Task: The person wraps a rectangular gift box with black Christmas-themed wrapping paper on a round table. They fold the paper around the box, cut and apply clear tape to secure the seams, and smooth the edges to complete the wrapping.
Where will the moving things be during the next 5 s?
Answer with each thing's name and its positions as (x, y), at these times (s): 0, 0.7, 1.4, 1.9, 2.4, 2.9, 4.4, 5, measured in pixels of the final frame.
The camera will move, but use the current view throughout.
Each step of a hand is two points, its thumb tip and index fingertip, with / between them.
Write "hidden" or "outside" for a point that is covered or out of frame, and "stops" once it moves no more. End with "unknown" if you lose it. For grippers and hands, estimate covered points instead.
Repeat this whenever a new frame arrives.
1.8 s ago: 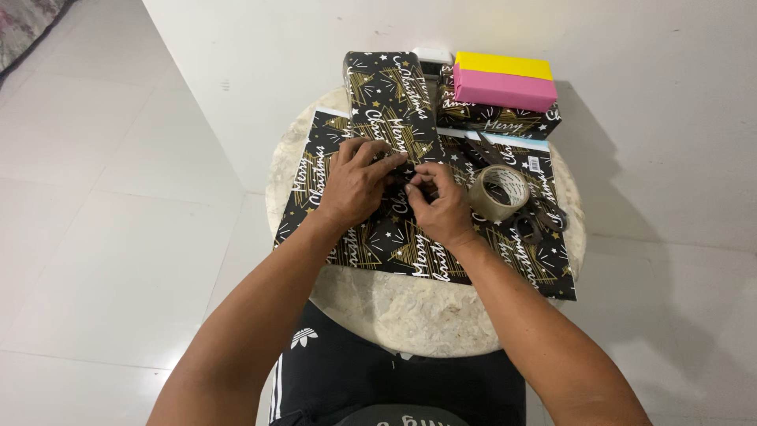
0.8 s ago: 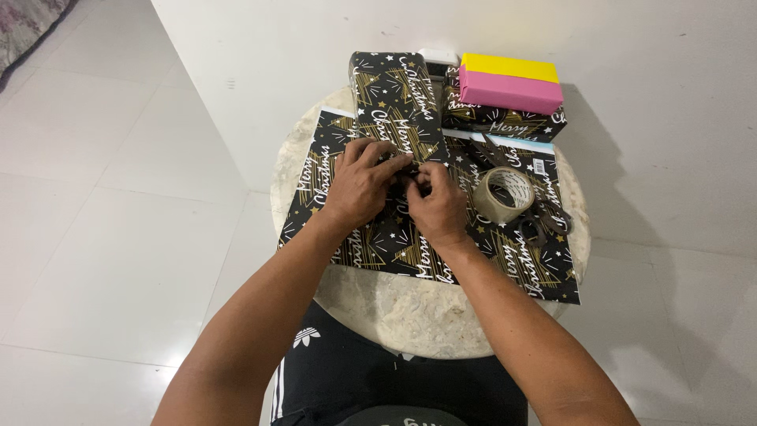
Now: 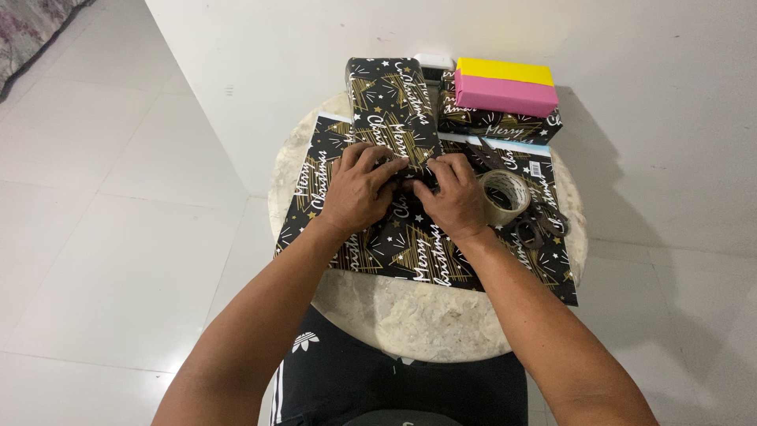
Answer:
gift box partly wrapped in black Christmas paper: (394, 125) (392, 126) (398, 132) (430, 102) (442, 135) (450, 146) stops
left hand: (389, 189)/(404, 162) (381, 184)/(397, 158) (369, 161)/(354, 135) (388, 160)/(370, 131) (416, 147)/(375, 98) (423, 139)/(387, 89) (441, 155)/(380, 82) (421, 165)/(389, 105)
right hand: (415, 185)/(429, 163) (418, 184)/(434, 153) (432, 162)/(435, 147) (463, 159)/(483, 142) (459, 177)/(474, 120) (468, 163)/(477, 112) (466, 164)/(472, 121) (495, 158)/(517, 99)

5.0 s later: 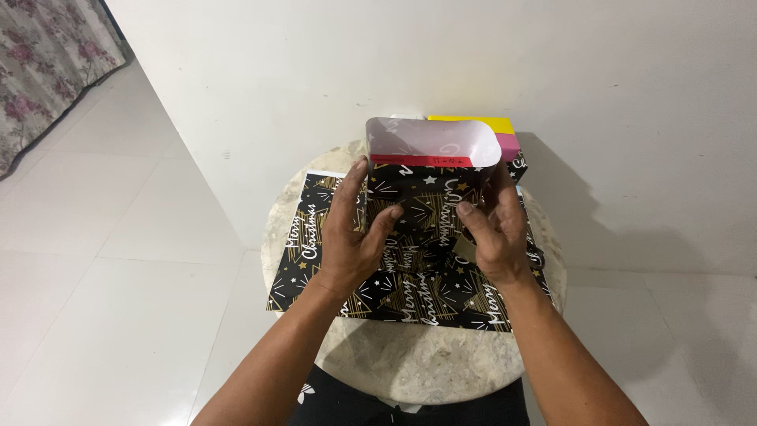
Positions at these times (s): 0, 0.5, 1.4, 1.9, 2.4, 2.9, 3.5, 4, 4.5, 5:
left hand: (398, 212)/(365, 161) (390, 206)/(359, 157) (390, 207)/(365, 162) (393, 208)/(385, 170) (392, 206)/(388, 177) (397, 209)/(391, 179) (395, 207)/(390, 188) (393, 204)/(392, 189) (392, 204)/(388, 186) (388, 205)/(388, 178)
right hand: (461, 204)/(478, 150) (451, 218)/(454, 186) (392, 181)/(417, 193) (404, 191)/(419, 203) (400, 207)/(414, 198) (406, 196)/(422, 195) (405, 191)/(427, 192) (404, 214)/(397, 164) (401, 197)/(392, 180) (401, 197)/(410, 194)

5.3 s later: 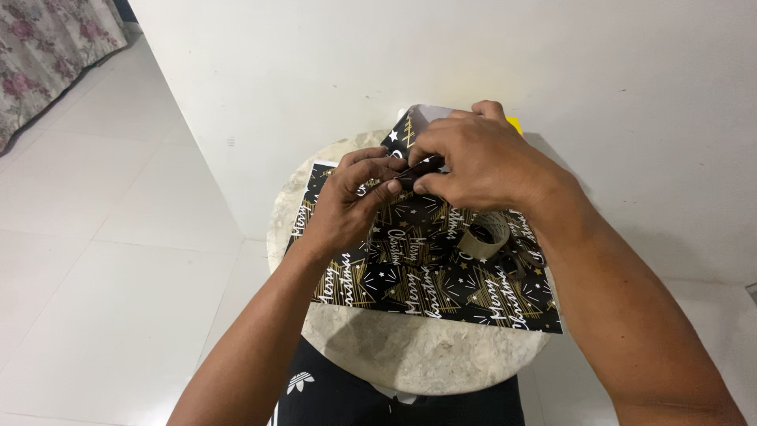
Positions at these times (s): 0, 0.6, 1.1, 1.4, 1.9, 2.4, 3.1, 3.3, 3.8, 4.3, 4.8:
left hand: (399, 187)/(404, 168) (410, 192)/(403, 179) (409, 190)/(402, 176) (410, 188)/(402, 181) (412, 191)/(401, 182) (411, 187)/(406, 183) (408, 184)/(403, 185) (408, 185)/(404, 181) (408, 186)/(404, 183) (405, 186)/(404, 185) (406, 189)/(404, 177)
right hand: (418, 191)/(417, 168) (413, 197)/(426, 183) (415, 194)/(422, 182) (417, 191)/(425, 177) (426, 192)/(428, 180) (407, 184)/(418, 185) (430, 165)/(439, 165) (415, 184)/(422, 164) (418, 171)/(428, 169) (421, 180)/(431, 166) (428, 175)/(437, 176)

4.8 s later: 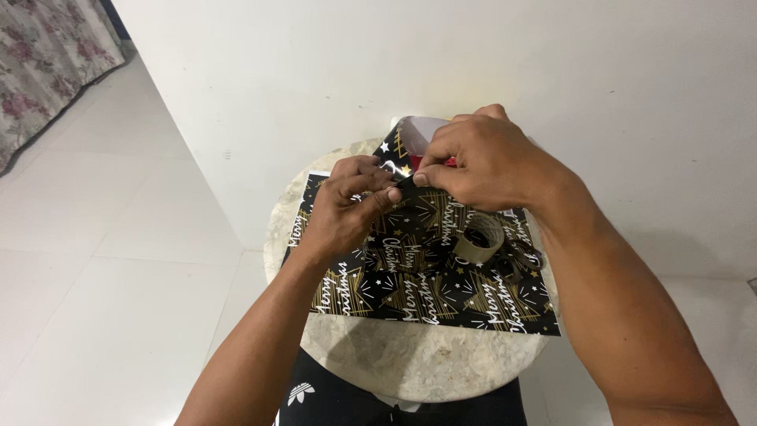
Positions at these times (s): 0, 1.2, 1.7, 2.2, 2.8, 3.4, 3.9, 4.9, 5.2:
left hand: (400, 196)/(398, 185) (402, 196)/(399, 186) (413, 213)/(405, 192) (435, 215)/(446, 186) (439, 212)/(431, 195) (441, 211)/(434, 191) (441, 212)/(434, 194) (442, 216)/(448, 192) (442, 214)/(445, 190)
right hand: (420, 183)/(430, 183) (450, 201)/(455, 180) (459, 207)/(461, 199) (461, 213)/(462, 202) (462, 208)/(468, 198) (467, 208)/(471, 200) (468, 211)/(464, 178) (448, 161)/(451, 165) (462, 152)/(451, 161)

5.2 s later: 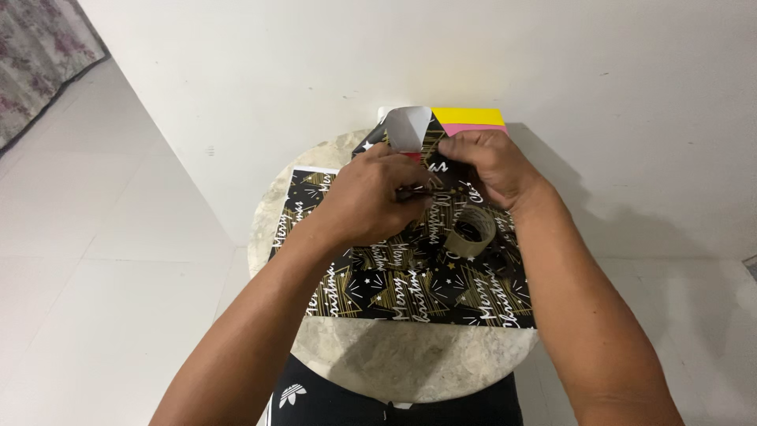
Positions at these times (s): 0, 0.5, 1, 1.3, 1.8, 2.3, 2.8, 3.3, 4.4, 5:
left hand: (426, 207)/(428, 183) (424, 207)/(428, 179) (424, 205)/(424, 178) (424, 203)/(421, 179) (425, 202)/(424, 179) (426, 205)/(424, 182) (424, 203)/(419, 187) (426, 204)/(420, 183) (424, 196)/(421, 168) (424, 197)/(422, 182)
right hand: (445, 142)/(434, 151) (427, 148)/(436, 155) (426, 149)/(433, 153) (424, 146)/(427, 150) (434, 147)/(436, 154) (433, 149)/(435, 149) (424, 145)/(424, 144) (423, 148)/(432, 157) (442, 198)/(450, 194) (428, 195)/(434, 183)

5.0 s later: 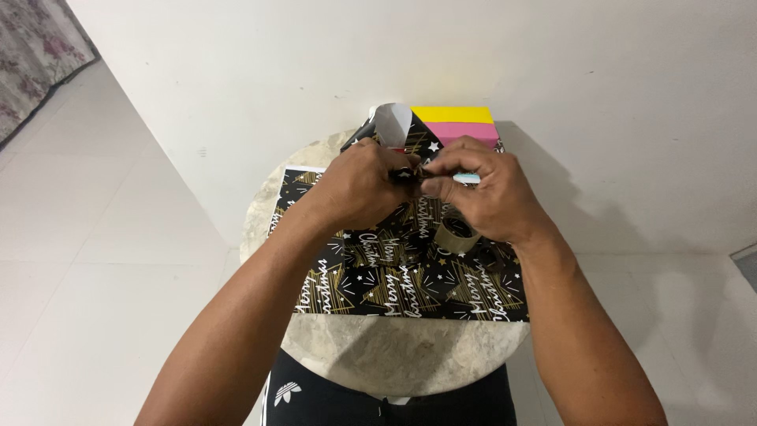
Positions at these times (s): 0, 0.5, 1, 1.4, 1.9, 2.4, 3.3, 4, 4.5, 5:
left hand: (420, 193)/(418, 178) (419, 191)/(419, 175) (424, 192)/(421, 179) (425, 189)/(424, 168) (424, 188)/(424, 175) (426, 188)/(422, 178) (421, 193)/(415, 175) (400, 161)/(390, 154) (384, 175)/(376, 179) (383, 171)/(375, 178)
right hand: (424, 191)/(430, 179) (421, 182)/(427, 180) (426, 173)/(430, 174) (427, 193)/(432, 180) (421, 179)/(428, 168) (422, 173)/(431, 171) (426, 159)/(430, 168) (433, 160)/(434, 169) (437, 160)/(436, 165) (428, 156)/(432, 160)

